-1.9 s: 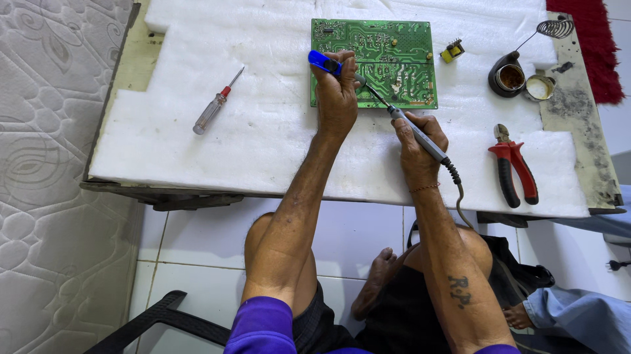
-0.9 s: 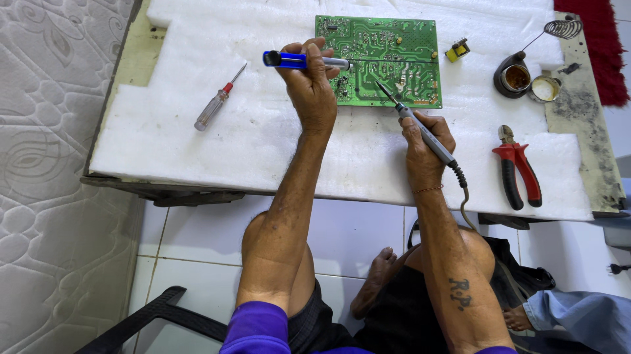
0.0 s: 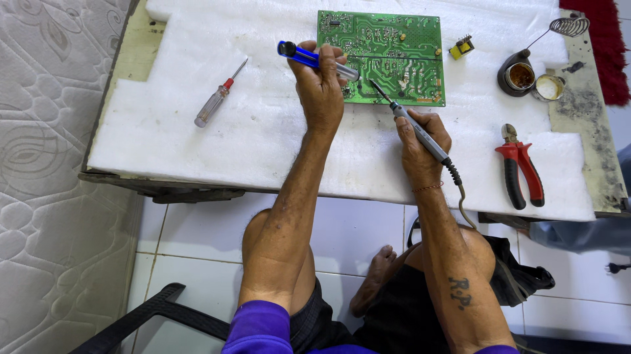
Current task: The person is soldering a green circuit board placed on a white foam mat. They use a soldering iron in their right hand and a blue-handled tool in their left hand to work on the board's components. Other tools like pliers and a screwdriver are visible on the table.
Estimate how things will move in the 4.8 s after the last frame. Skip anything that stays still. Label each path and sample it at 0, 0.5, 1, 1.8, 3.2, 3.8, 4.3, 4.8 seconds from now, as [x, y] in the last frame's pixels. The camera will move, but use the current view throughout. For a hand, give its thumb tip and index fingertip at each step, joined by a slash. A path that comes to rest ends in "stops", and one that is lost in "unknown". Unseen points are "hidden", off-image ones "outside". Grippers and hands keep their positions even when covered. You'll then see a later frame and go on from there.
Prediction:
blue and silver desoldering pump: [321, 62] [308, 69] [302, 70] [331, 60] [313, 53] [310, 61] [329, 67] [332, 66]
left hand: [326, 51]/[318, 44] [302, 45]/[307, 46] [297, 44]/[278, 16] [338, 49]/[327, 45] [315, 44]/[304, 36] [313, 50]/[300, 44] [336, 56]/[322, 49] [339, 57]/[327, 50]

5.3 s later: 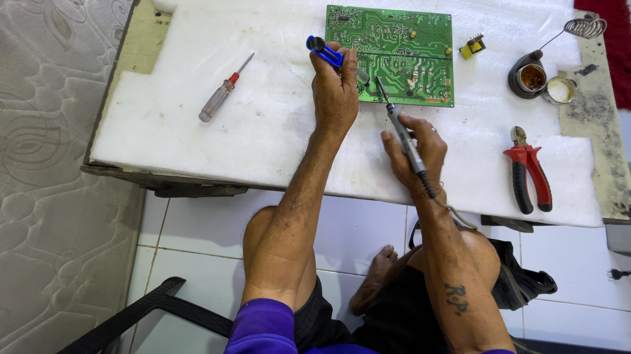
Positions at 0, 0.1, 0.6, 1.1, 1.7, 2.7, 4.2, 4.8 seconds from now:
grey soldering iron: [402, 133] [393, 136] [382, 141] [385, 139] [420, 125] [435, 119] [443, 115] [412, 128]
right hand: [386, 132]/[399, 119] [380, 136]/[391, 121] [370, 139]/[381, 126] [377, 138]/[383, 126] [410, 121]/[412, 115] [429, 109]/[430, 116] [432, 107]/[433, 111] [404, 124]/[410, 119]

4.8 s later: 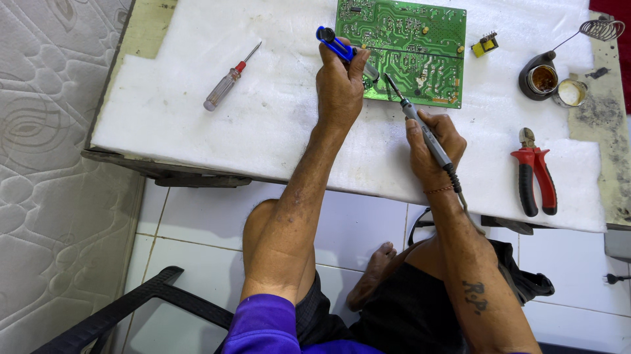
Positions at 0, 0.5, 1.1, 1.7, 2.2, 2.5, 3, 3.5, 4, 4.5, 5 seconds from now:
blue and silver desoldering pump: [350, 55] [353, 52] [388, 116] [378, 107] [384, 106] [336, 90] [325, 88] [322, 94] stops
grey soldering iron: [420, 125] [423, 125] [430, 123] [413, 100] [417, 114] [447, 106] [421, 122] [428, 125] [424, 125] [425, 132] [421, 135]
left hand: [365, 51]/[348, 44] [367, 49]/[355, 40] [426, 92]/[412, 122] [403, 73]/[412, 85] [420, 86]/[425, 94] [367, 75]/[358, 87] [354, 80]/[329, 74] [350, 89]/[332, 91] stops
right hand: [413, 121]/[418, 115] [414, 120]/[424, 112] [415, 113]/[426, 109] [387, 179]/[381, 166] [430, 128]/[400, 137] [439, 117]/[445, 114] [420, 131]/[423, 128] [426, 132]/[429, 125] [420, 126]/[428, 133] [422, 129]/[427, 132] [419, 128]/[423, 140]

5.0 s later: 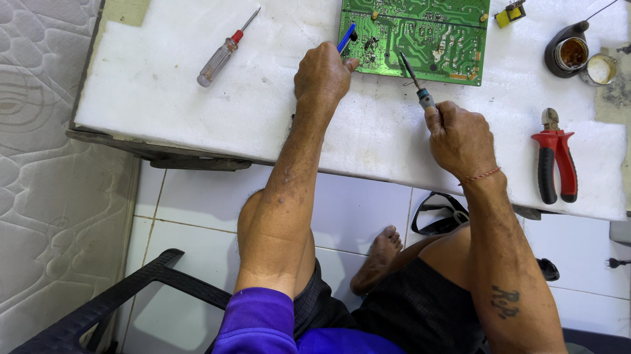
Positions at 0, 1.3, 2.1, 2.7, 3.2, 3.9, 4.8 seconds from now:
grey soldering iron: [434, 115] [444, 124] [444, 123] [445, 122] [446, 123] stops
right hand: [433, 107]/[436, 121] [440, 122]/[444, 104] [438, 120]/[444, 103] [439, 120]/[444, 103] [438, 120]/[446, 100] [438, 120]/[446, 97] [441, 123]/[450, 101]

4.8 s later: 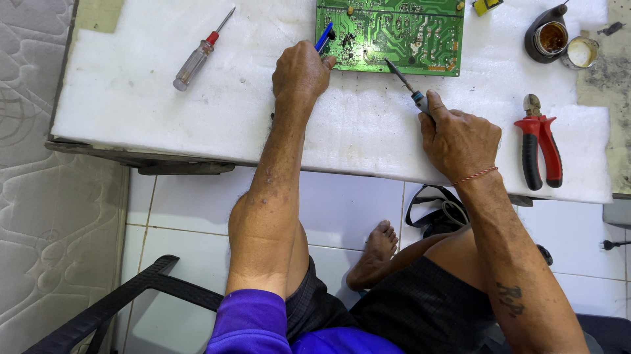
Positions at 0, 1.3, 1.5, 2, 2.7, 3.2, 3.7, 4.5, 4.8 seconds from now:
grey soldering iron: [433, 115] [434, 114] [434, 113] [434, 109] [435, 110] [438, 107] [434, 108] [443, 100] [446, 97]
right hand: [423, 116]/[431, 92] [424, 114]/[431, 91] [423, 112]/[430, 90] [423, 110]/[428, 88] [424, 109]/[429, 87] [424, 105]/[432, 87] [421, 107]/[427, 88] [430, 100]/[432, 78] [433, 100]/[434, 75]

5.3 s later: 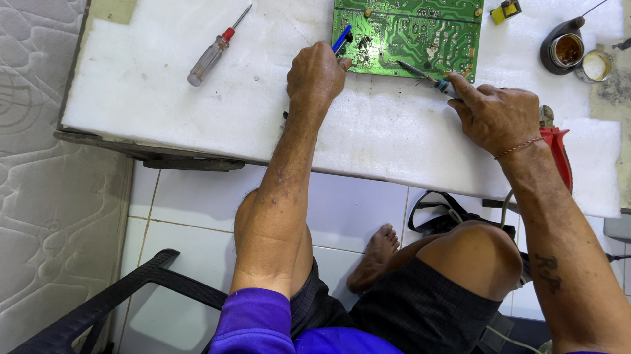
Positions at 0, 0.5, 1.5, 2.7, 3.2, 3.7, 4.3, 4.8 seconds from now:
grey soldering iron: [464, 96] [460, 103] [463, 107] [454, 113] [461, 105] [459, 104] [458, 113] [471, 99]
right hand: [449, 100]/[451, 74] [447, 106]/[447, 80] [448, 111]/[449, 85] [442, 115]/[448, 95] [450, 107]/[452, 85] [447, 109]/[451, 88] [449, 116]/[452, 98] [469, 104]/[472, 83]

